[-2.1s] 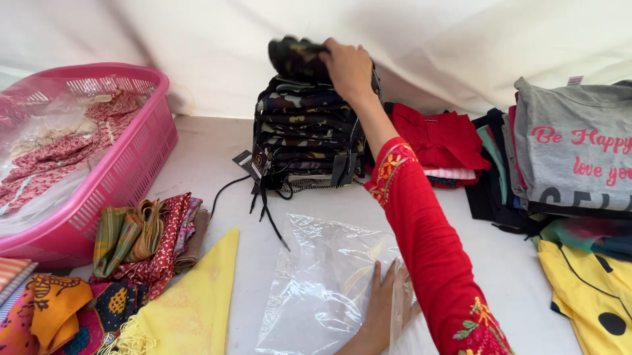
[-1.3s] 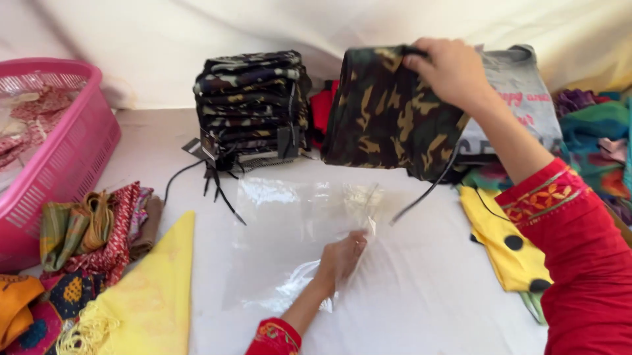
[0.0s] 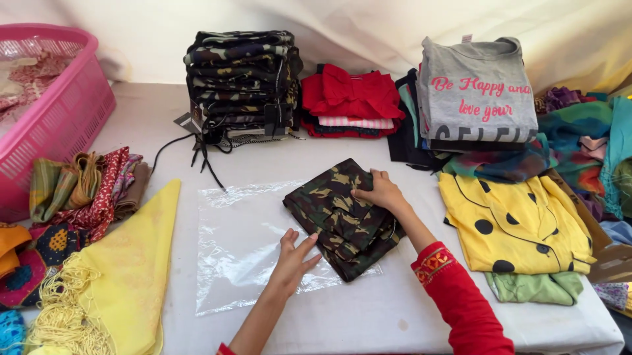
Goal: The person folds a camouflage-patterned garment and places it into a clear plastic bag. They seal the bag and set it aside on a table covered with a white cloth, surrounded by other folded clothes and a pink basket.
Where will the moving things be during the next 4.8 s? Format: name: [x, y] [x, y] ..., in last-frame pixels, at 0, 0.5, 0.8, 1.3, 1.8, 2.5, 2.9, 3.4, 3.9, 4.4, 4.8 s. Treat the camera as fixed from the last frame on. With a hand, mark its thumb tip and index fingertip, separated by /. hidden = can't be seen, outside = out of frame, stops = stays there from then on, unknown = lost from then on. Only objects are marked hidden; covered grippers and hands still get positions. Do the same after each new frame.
folded camouflage garment: [346, 217] [349, 220] [348, 218] [356, 229] [406, 208] [400, 239] [392, 242] [367, 236] stops
clear plastic bag: [276, 245] [276, 245] [276, 245] [276, 245] [285, 235] [277, 227] [277, 220] [266, 213] [265, 215] [263, 211] [265, 210]
left hand: [316, 235]/[290, 228] [328, 223]/[310, 210] [320, 216]/[308, 208] [326, 220]/[335, 208] [354, 234]/[346, 217] [344, 232]/[347, 220] [343, 222]/[350, 210] [340, 222]/[344, 205] [333, 218]/[333, 200] [338, 222]/[334, 203] [343, 226]/[338, 205]
right hand: [352, 194]/[373, 169] [348, 187]/[366, 173] [349, 190]/[366, 181] [332, 229]/[354, 197] [404, 199]/[415, 182] [398, 235]/[388, 210] [386, 232]/[376, 210] [360, 216]/[359, 198] [345, 247]/[337, 216] [373, 243]/[366, 219] [393, 234]/[415, 212]

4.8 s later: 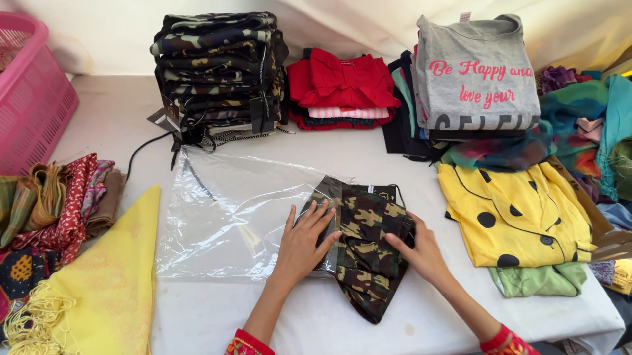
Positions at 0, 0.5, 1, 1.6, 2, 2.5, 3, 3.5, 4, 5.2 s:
folded camouflage garment: [361, 243] [338, 230] [338, 229] [335, 229] [334, 227] [323, 232] [326, 231] [314, 231] [305, 230] [308, 237]
clear plastic bag: [253, 219] [246, 224] [245, 225] [247, 225] [248, 224] [239, 230] [242, 230] [238, 232] [229, 234] [249, 227]
left hand: [339, 235]/[333, 211] [333, 229]/[324, 201] [330, 225]/[323, 204] [354, 265]/[362, 254] [367, 255]/[355, 228] [319, 212]/[289, 190] [326, 218]/[295, 193] [322, 216]/[292, 191] [315, 216]/[290, 186] [327, 296]/[325, 254]
right hand: [390, 238]/[412, 213] [353, 208]/[356, 185] [356, 196]/[367, 155] [343, 198]/[349, 183] [356, 220]/[352, 187] [335, 205]/[326, 191] [347, 227]/[357, 192] [327, 245]/[328, 205] [317, 242]/[312, 209] [333, 238]/[346, 200]

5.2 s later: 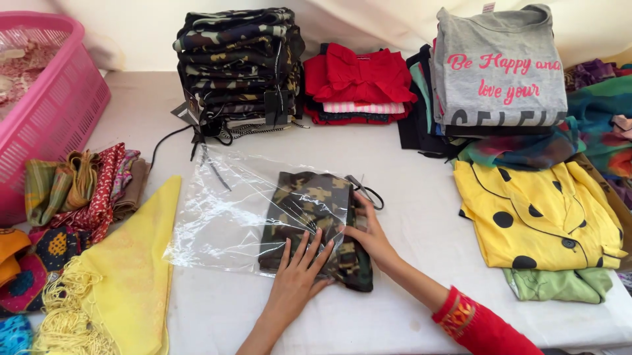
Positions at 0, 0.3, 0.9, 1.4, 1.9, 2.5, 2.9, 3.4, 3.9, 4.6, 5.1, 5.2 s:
folded camouflage garment: [316, 226] [311, 222] [300, 221] [281, 222] [313, 250] [307, 252] [307, 252] [307, 252] [307, 252] [283, 244] [254, 236] [252, 235]
clear plastic bag: [261, 215] [260, 218] [258, 216] [261, 221] [293, 248] [288, 248] [288, 245] [288, 246] [291, 246] [291, 244] stops
left hand: [333, 284]/[332, 243] [332, 279]/[332, 241] [329, 276]/[337, 248] [322, 279]/[341, 260] [319, 274]/[305, 240] [322, 267]/[309, 234] [319, 264]/[310, 236] [320, 263]/[310, 236] [320, 271]/[315, 247] [357, 305]/[355, 269] [347, 303]/[342, 267] [320, 280]/[312, 250]
right hand: [341, 229]/[356, 192] [342, 218]/[353, 194] [340, 264]/[329, 245] [317, 260]/[297, 240] [346, 306]/[332, 262] [376, 261]/[374, 234] [380, 274]/[373, 267] [383, 299]/[386, 293] [386, 303]/[376, 300] [324, 297]/[300, 265] [307, 267]/[293, 233] [324, 255]/[312, 219]

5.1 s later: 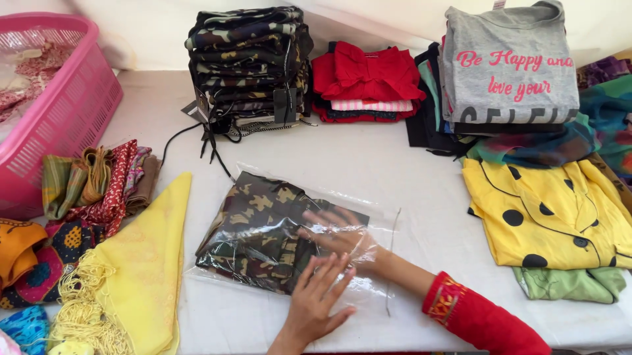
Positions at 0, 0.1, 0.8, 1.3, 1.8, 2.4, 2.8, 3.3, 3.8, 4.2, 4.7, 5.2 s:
folded camouflage garment: [262, 234] [260, 233] [260, 238] [310, 199] stops
clear plastic bag: [296, 242] [295, 240] [293, 245] [328, 235] [327, 230] [329, 224] [326, 229] [326, 231] [322, 229] stops
left hand: [354, 302]/[349, 266] [327, 279]/[319, 249] [301, 319]/[292, 269] [266, 259]/[290, 234] [316, 307]/[316, 284] [355, 286]/[358, 263] [345, 278]/[353, 259] [344, 278]/[353, 257] [347, 278]/[355, 258] [350, 278]/[356, 259] [350, 281]/[356, 261] [345, 284]/[353, 264]
right hand: [314, 266]/[300, 231] [332, 254]/[320, 218] [337, 200]/[329, 183] [390, 243]/[389, 205] [397, 277]/[395, 253] [396, 278]/[381, 262] [382, 278]/[364, 252] [363, 255]/[355, 234] [348, 247]/[341, 230] [339, 248]/[324, 232] [334, 244]/[318, 228] [327, 249]/[314, 227]

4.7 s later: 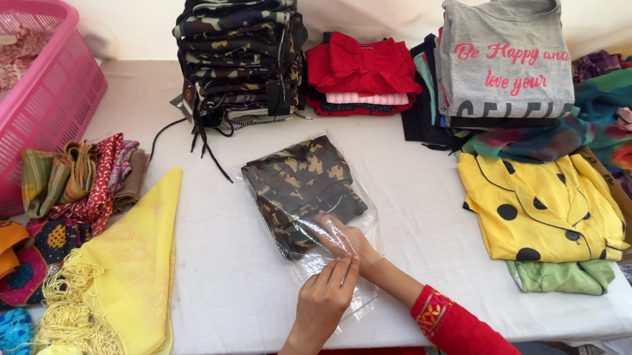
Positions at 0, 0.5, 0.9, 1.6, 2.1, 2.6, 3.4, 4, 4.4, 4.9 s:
clear plastic bag: [315, 222] [316, 220] [311, 208] [326, 233] [330, 234] [330, 228] [316, 201] [310, 198] [312, 199] [308, 205]
left hand: [345, 276]/[352, 255] [340, 279]/[348, 259] [339, 275]/[346, 255] [324, 282]/[320, 248] [316, 302]/[318, 276] [307, 318]/[311, 301] [289, 279]/[269, 247] [332, 255]/[315, 216] [329, 252]/[311, 210] [290, 288]/[287, 215]
right hand: [328, 239]/[312, 223] [322, 244]/[308, 222] [305, 235]/[281, 218] [398, 269]/[388, 254] [364, 232]/[355, 203] [424, 249]/[394, 240] [391, 198]/[383, 196] [384, 200]/[387, 183] [355, 246]/[348, 200] [365, 223]/[349, 201]

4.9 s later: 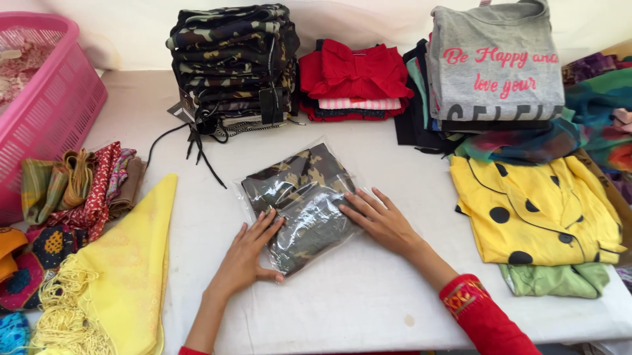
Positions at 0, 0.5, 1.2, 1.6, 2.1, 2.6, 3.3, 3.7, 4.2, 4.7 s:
folded camouflage garment: [302, 205] [310, 194] [305, 242] [303, 246] [302, 247] [305, 240] [312, 240] [311, 236] [296, 238] [85, 95]
clear plastic bag: [303, 205] [310, 194] [307, 241] [305, 245] [304, 245] [307, 238] [313, 238] [312, 234] [298, 237] [83, 89]
left hand: [285, 286]/[283, 215] [279, 249]/[272, 210] [260, 216]/[261, 222] [264, 226]/[261, 223] [262, 226]/[259, 219] [267, 224]/[261, 211] [271, 230]/[259, 217] [274, 234]/[261, 218] [257, 220]/[257, 214] [67, 70]/[53, 69]
right hand: [359, 223]/[343, 201] [363, 169]/[346, 157] [353, 179]/[360, 164] [369, 181]/[376, 170] [357, 196]/[357, 200] [353, 188]/[370, 179] [354, 185]/[377, 167] [353, 188]/[354, 176] [349, 192]/[347, 189] [345, 208]/[345, 195]

